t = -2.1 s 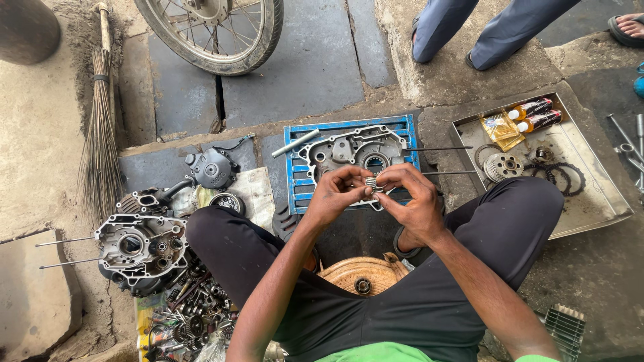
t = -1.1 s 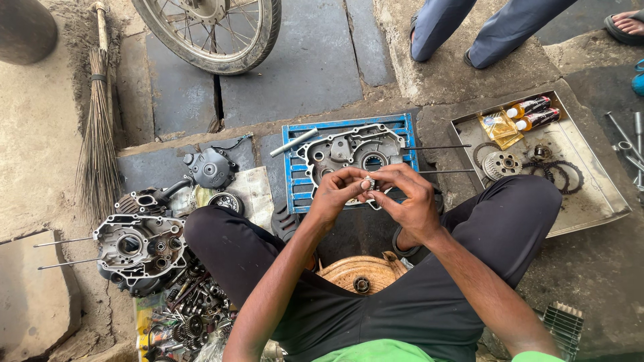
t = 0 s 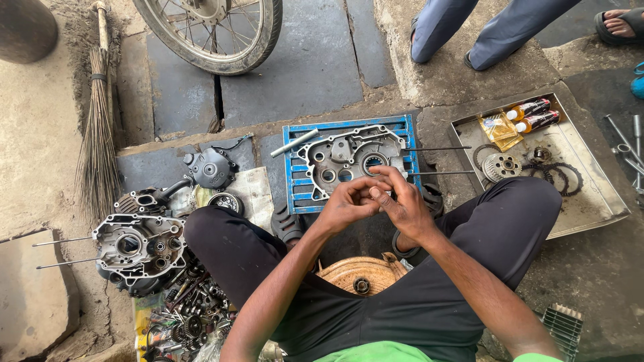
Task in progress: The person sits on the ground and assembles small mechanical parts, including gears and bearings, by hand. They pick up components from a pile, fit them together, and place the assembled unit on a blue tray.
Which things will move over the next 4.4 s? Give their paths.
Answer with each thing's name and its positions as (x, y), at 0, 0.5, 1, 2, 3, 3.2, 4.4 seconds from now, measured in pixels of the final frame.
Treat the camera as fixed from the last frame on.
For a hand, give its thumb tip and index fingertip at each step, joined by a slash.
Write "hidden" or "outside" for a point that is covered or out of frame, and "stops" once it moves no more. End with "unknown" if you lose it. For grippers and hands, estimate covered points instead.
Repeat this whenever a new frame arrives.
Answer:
small metal needle roller bearing: (372, 186) (372, 185) (373, 184) (379, 197) (355, 174) (373, 189) (359, 175)
left hand: (378, 205)/(386, 188) (376, 201)/(379, 187) (367, 189)/(372, 182) (373, 203)/(379, 187) (354, 177)/(357, 166) (367, 193)/(371, 180) (356, 179)/(357, 170)
right hand: (373, 191)/(373, 170) (381, 188)/(374, 172) (374, 190)/(375, 170) (368, 214)/(359, 207) (375, 211)/(374, 210) (364, 226)/(363, 218) (365, 226)/(365, 224)

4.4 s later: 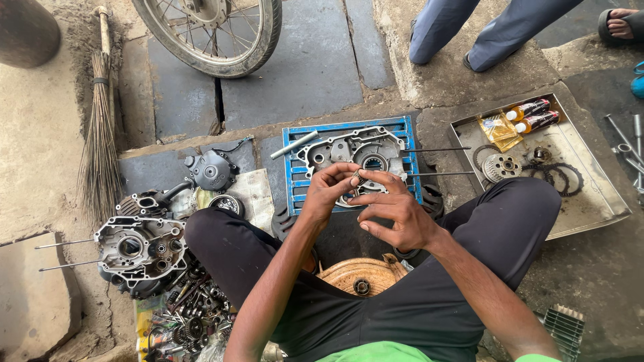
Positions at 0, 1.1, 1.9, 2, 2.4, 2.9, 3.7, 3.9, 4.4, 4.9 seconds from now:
small metal needle roller bearing: (358, 176) (360, 176) (367, 184) (366, 184) (367, 174) (351, 163) (386, 178) (367, 161) (379, 172) (384, 176)
left hand: (355, 180)/(357, 170) (355, 180)/(354, 168) (361, 191)/(360, 171) (359, 187)/(360, 171) (361, 183)/(365, 162) (349, 171)/(352, 156) (382, 186)/(383, 171) (371, 171)/(370, 156) (380, 180)/(380, 167) (382, 182)/(384, 172)
right hand: (364, 226)/(365, 225) (362, 224)/(359, 219) (361, 231)/(357, 225) (364, 230)/(359, 225) (380, 210)/(364, 193) (391, 198)/(381, 164) (395, 193)/(383, 163) (409, 173)/(401, 152) (391, 169)/(383, 165) (388, 172)/(383, 163)

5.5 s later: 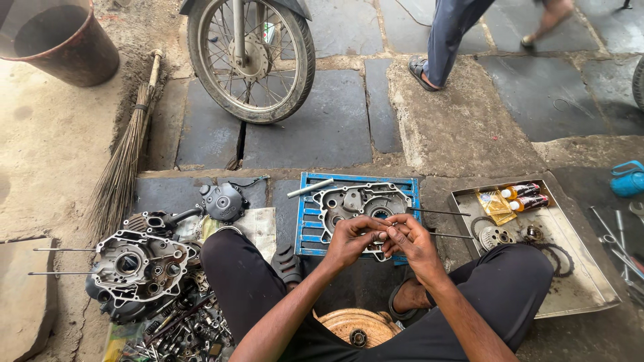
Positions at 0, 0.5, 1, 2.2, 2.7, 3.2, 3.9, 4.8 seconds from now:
left hand: (383, 233)/(386, 230) (381, 232)/(384, 229) (378, 230)/(382, 227) (377, 221)/(382, 214) (381, 233)/(382, 222) (377, 230)/(377, 221) (380, 234)/(381, 224) (384, 238)/(384, 221)

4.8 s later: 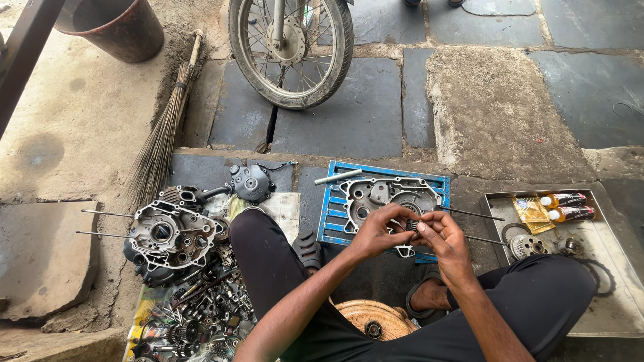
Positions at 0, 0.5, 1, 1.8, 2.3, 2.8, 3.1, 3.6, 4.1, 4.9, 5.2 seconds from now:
left hand: (414, 235)/(416, 218) (414, 234)/(415, 217) (414, 234)/(414, 217) (415, 235)/(414, 218) (416, 238)/(417, 220) (404, 219)/(405, 208) (405, 222)/(410, 210) (401, 214)/(411, 222) (411, 240)/(413, 253) (406, 222)/(397, 234) (399, 220)/(386, 239)
right hand: (423, 227)/(422, 220) (426, 226)/(423, 219) (425, 228)/(426, 217) (423, 230)/(426, 216) (423, 229)/(424, 220) (420, 235)/(424, 221) (419, 235)/(423, 222) (425, 232)/(427, 219) (414, 240)/(410, 228) (402, 246)/(406, 217) (402, 245)/(402, 220)

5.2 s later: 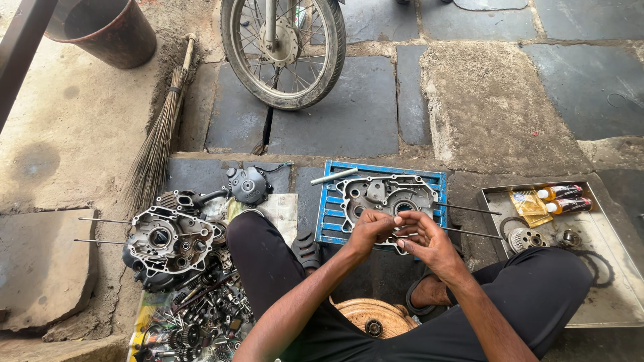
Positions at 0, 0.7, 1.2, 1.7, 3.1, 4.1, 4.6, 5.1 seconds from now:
small metal needle roller bearing: hidden hidden (400, 231) (399, 231) (396, 226) (419, 214) (405, 234) (403, 231)
left hand: (396, 218)/(383, 237) (401, 226)/(398, 238) (390, 215)/(419, 207) (388, 211)/(415, 199) (386, 205)/(413, 197) (395, 207)/(412, 209) (410, 236)/(410, 259) (404, 219)/(418, 242)
right hand: (399, 243)/(399, 217) (399, 251)/(393, 222) (403, 246)/(397, 222) (405, 240)/(400, 221) (407, 235)/(399, 227) (424, 225)/(424, 209) (408, 234)/(403, 223) (406, 237)/(404, 220)

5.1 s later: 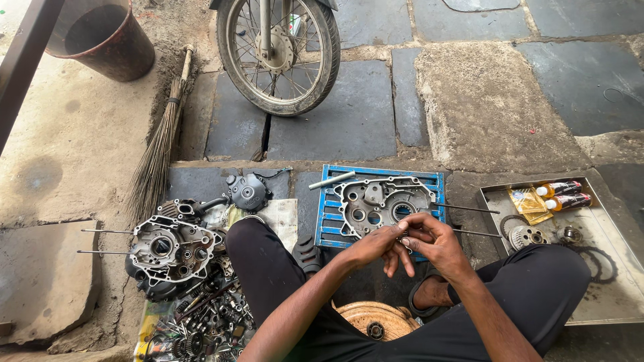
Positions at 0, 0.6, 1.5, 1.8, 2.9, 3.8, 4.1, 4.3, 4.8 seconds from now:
small metal needle roller bearing: (402, 234) (403, 229) (404, 226) (403, 230) (403, 224) (404, 225) (402, 224) (402, 224) (407, 220)
left hand: (403, 223)/(417, 245) (404, 226)/(400, 233) (399, 227)/(399, 223) (401, 230)/(400, 216) (404, 226)/(406, 218) (404, 228)/(404, 212) (404, 228)/(406, 215) (404, 228)/(406, 215) (383, 206)/(386, 210)

